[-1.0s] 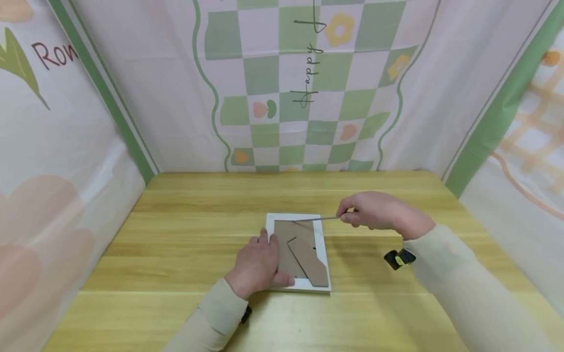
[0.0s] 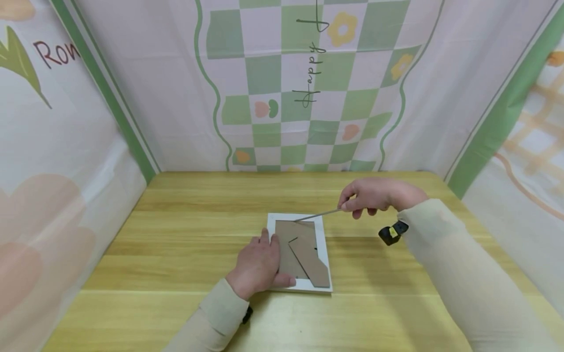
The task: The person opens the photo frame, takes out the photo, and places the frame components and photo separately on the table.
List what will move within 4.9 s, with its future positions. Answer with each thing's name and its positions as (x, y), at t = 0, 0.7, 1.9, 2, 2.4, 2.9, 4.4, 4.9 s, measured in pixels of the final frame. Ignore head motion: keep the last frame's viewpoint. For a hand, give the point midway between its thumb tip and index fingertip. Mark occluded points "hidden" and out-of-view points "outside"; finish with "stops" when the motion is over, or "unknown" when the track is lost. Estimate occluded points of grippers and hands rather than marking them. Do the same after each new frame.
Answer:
black-handled screwdriver: (334, 211) (336, 219) (338, 225) (338, 224) (336, 217) (331, 208) (327, 198) (331, 202)
right hand: (352, 210) (354, 221) (354, 229) (355, 227) (356, 219) (354, 209) (349, 193) (352, 202)

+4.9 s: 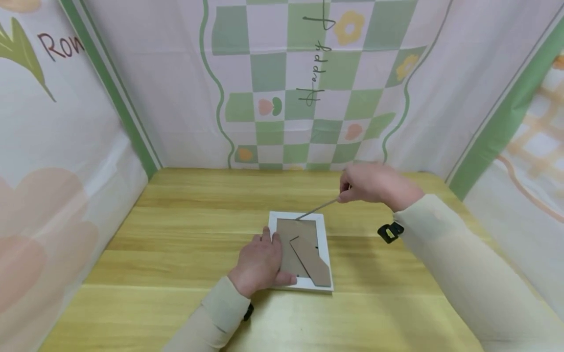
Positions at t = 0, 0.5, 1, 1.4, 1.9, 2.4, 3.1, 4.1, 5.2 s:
black-handled screwdriver: (333, 201) (338, 207) (338, 208) (339, 205) (333, 213) (323, 219) (317, 220) (310, 213) (327, 213)
left hand: (298, 256) (298, 256) (297, 257) (298, 257) (299, 257) (299, 257) (299, 258) (299, 265) (277, 249)
right hand: (354, 201) (358, 209) (357, 210) (358, 213) (351, 222) (340, 228) (333, 228) (327, 221) (345, 224)

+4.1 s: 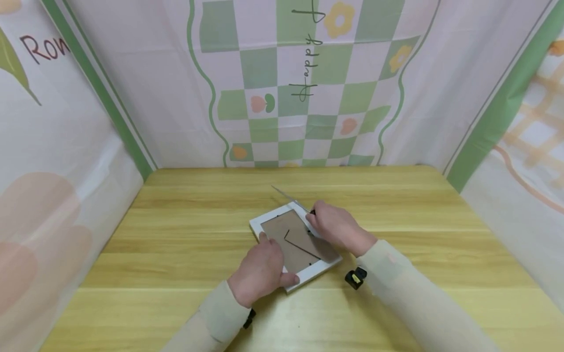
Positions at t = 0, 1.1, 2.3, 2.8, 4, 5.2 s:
white photo frame with brown backing: (295, 243) (293, 243) (291, 238) (291, 236) stops
black-handled screwdriver: (306, 209) (323, 209) (324, 209) (326, 209) (328, 209) (330, 211)
left hand: (296, 262) (273, 247) (273, 259) (274, 258) (278, 256) (276, 242)
right hand: (324, 217) (341, 220) (341, 219) (342, 218) (345, 219) (348, 220)

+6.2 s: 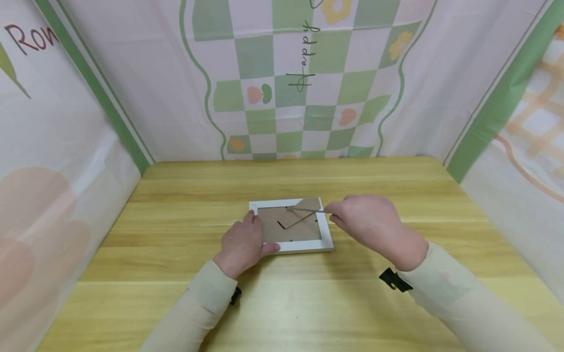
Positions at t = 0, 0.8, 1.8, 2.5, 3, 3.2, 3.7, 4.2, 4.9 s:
black-handled screwdriver: (324, 211) (320, 213) (319, 224) (319, 203) (318, 193) (320, 194) (326, 211) (325, 215) (324, 216)
right hand: (342, 215) (342, 221) (340, 229) (337, 208) (333, 194) (335, 195) (343, 216) stops

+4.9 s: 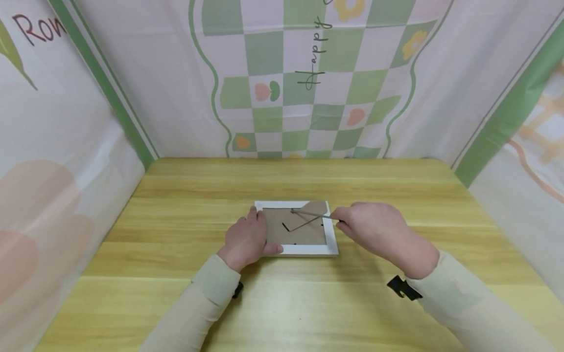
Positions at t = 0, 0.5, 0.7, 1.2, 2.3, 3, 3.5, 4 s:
black-handled screwdriver: (330, 217) (330, 216) (330, 216) (330, 210) (330, 192) (330, 195) (331, 202) (330, 201)
right hand: (349, 222) (350, 223) (350, 222) (356, 213) (346, 193) (346, 196) (348, 205) (347, 205)

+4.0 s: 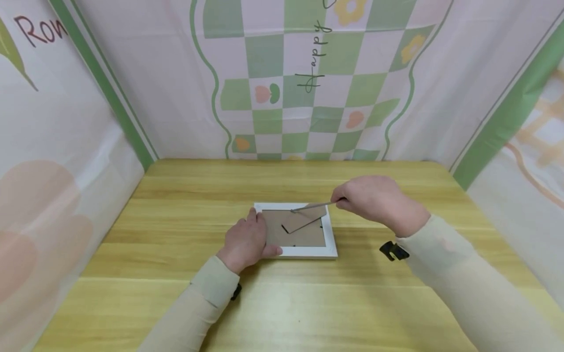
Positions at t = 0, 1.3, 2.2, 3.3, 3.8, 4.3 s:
black-handled screwdriver: (330, 203) (326, 190) (325, 189) (332, 199) (336, 198) (339, 200)
right hand: (347, 207) (344, 189) (343, 185) (349, 199) (352, 201) (354, 203)

